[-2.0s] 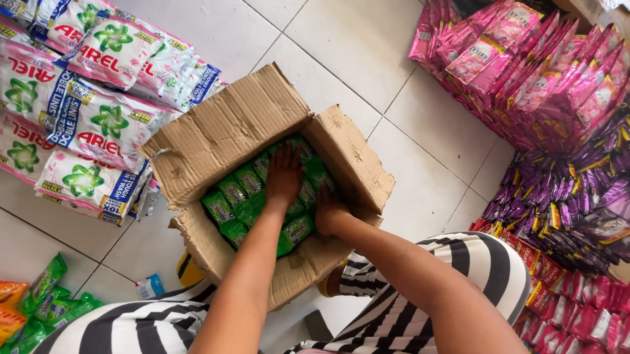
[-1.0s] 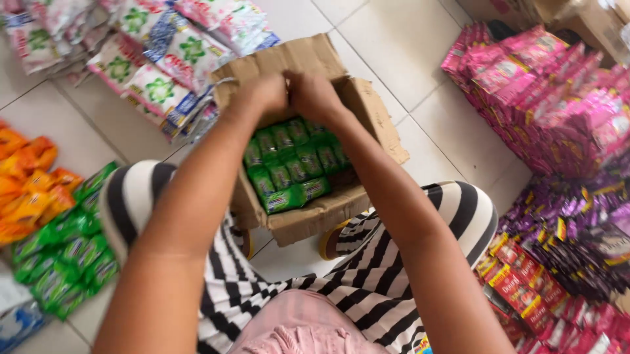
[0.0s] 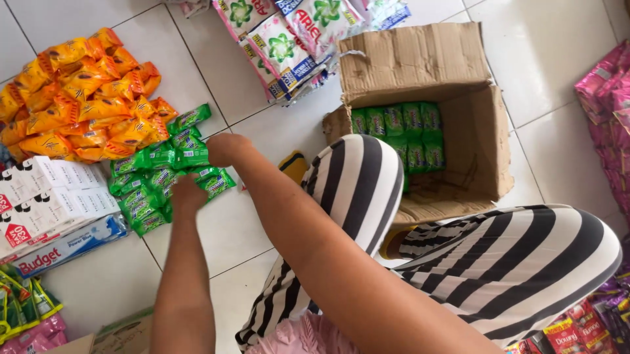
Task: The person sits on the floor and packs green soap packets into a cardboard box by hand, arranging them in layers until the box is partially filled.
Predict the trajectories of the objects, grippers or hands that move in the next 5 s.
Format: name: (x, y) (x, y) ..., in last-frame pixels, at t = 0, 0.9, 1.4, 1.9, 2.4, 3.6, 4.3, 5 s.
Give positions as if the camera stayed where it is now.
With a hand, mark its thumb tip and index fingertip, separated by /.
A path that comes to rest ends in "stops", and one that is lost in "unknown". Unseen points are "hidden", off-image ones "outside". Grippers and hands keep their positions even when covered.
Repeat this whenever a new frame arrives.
strip of green soap packets: (177, 157) (169, 132) (162, 69) outside outside (582, 11) (563, 82) (556, 64)
left hand: (206, 189)/(199, 174) (186, 131)/(157, 128) outside unknown
right hand: (217, 155)/(216, 154) (176, 127)/(175, 108) (201, 122)/(196, 102) (563, 181)/(611, 82) outside (488, 101)/(446, 99) (570, 72)/(553, 42) (572, 74)/(533, 49)

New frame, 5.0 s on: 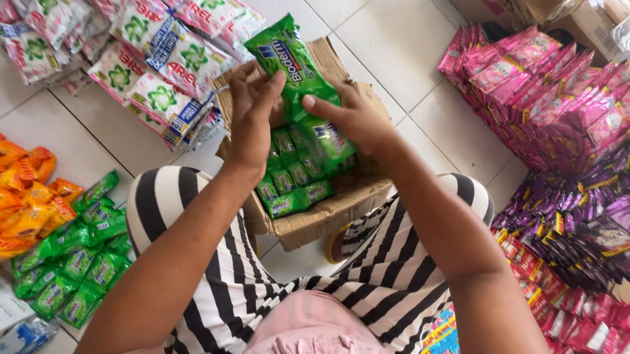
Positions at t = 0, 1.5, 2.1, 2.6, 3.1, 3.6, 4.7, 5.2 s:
strip of green soap packets: (303, 93) (327, 192) (337, 188) (340, 186) (337, 188) (335, 192) (339, 208) (339, 208)
left hand: (274, 81)/(261, 64) (306, 206)/(306, 201) (337, 201)/(328, 179) (339, 201)/(334, 183) (334, 205)/(328, 191) (326, 201)/(322, 192) (284, 212)/(285, 212) (293, 177)/(292, 177)
right hand: (311, 98)/(301, 82) (340, 198)/(340, 187) (342, 203)/(333, 191) (365, 179)/(364, 177) (358, 177)/(359, 178) (357, 179)/(356, 181) (304, 224)/(294, 209) (304, 192)/(307, 185)

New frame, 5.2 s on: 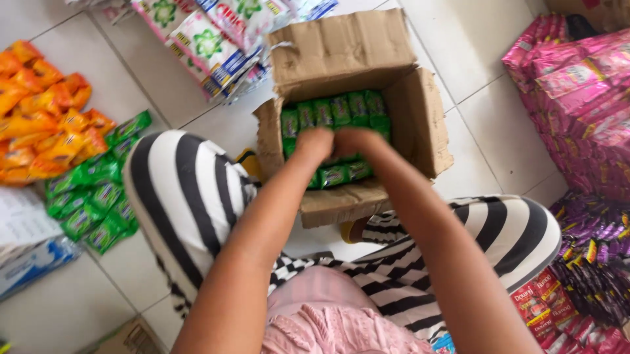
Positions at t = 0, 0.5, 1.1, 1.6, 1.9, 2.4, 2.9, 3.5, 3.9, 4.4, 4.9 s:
strip of green soap packets: hidden (109, 190) (130, 181) (125, 200) (143, 209) (117, 175) hidden (494, 163) (490, 131) (459, 134) (427, 131)
left hand: (325, 143)/(324, 143) (116, 50)/(109, 53) (159, 199)/(123, 175) (173, 203)/(133, 188) (213, 205)/(181, 198) (166, 167)/(160, 188) unknown
right hand: (333, 161)/(336, 154) (131, 49)/(130, 48) (185, 191)/(183, 188) (189, 185)/(183, 181) (183, 188)/(178, 184) (90, 147)/(80, 116) (265, 182)/(245, 97) (548, 176)/(526, 82) (495, 74)/(500, 47) (545, 41)/(483, 74) (366, 143)/(337, 134)

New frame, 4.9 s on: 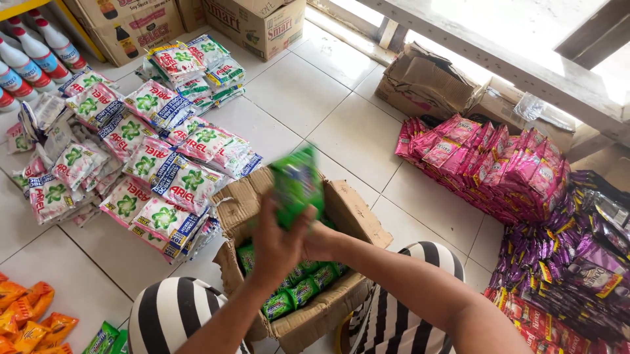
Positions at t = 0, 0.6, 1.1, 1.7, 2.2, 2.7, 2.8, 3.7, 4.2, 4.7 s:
strip of green soap packets: (297, 197) (315, 212) (305, 210) (295, 214) (294, 233) (272, 262) (269, 263) (268, 278) (273, 277) (276, 277)
left hand: (311, 211)/(290, 191) (324, 225)/(314, 202) (285, 195)/(284, 187) (295, 204)/(296, 194) (278, 197)/(288, 203) (270, 225)/(268, 234) (268, 228)/(258, 229) (267, 256)/(264, 244) stops
right hand: (284, 220)/(267, 223) (303, 218)/(292, 209) (336, 179)/(300, 183) (316, 191)/(299, 179) (290, 208)/(279, 217) (268, 248)/(266, 244) (265, 252)/(264, 245) (264, 275)/(262, 268) (275, 295)/(281, 283) (269, 298)/(275, 290)

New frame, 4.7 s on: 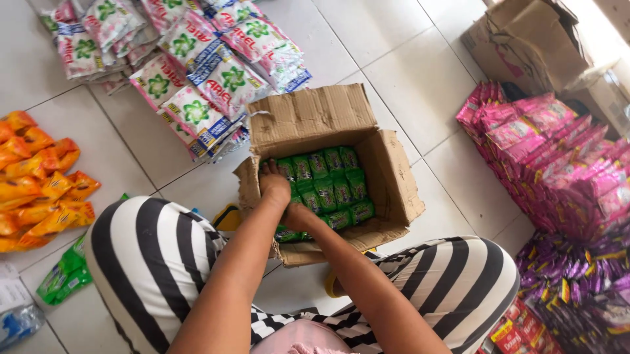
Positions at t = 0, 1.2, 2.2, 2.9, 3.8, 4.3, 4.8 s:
strip of green soap packets: (282, 202) hidden hidden (269, 182) stops
strip of green soap packets: hidden (153, 252) (68, 189) (369, 112) (365, 132) (336, 198) (336, 202)
left hand: (281, 181)/(280, 164) (174, 271)/(154, 252) (89, 195)/(54, 162) (357, 80)/(353, 47) (298, 111)/(301, 122) (316, 162)/(334, 177) (331, 179)/(336, 167)
right hand: (273, 220)/(280, 214) (148, 243)/(149, 243) (163, 210)/(85, 134) (409, 40)/(421, 11) (366, 127)/(375, 100) (352, 238)/(373, 164) (357, 231)/(353, 184)

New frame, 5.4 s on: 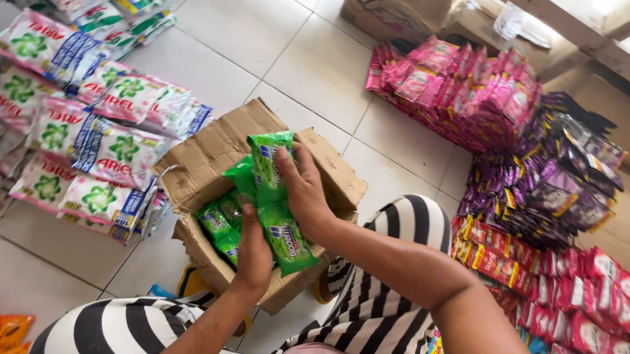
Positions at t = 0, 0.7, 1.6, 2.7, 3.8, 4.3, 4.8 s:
strip of green soap packets: (276, 202) (275, 201) (299, 170) (211, 186) (237, 208) (248, 213) (240, 225)
left hand: (245, 209)/(270, 191) (257, 214)/(235, 176) (300, 217)/(272, 195) (194, 195)/(211, 182) (232, 203)/(243, 199) (246, 211)/(228, 217) (233, 210)/(221, 215)
right hand: (282, 151)/(273, 147) (273, 157)/(266, 152) (331, 115)/(315, 120) (226, 215)/(239, 171) (247, 206)/(253, 193) (249, 213)/(256, 198) (232, 230)/(238, 209)

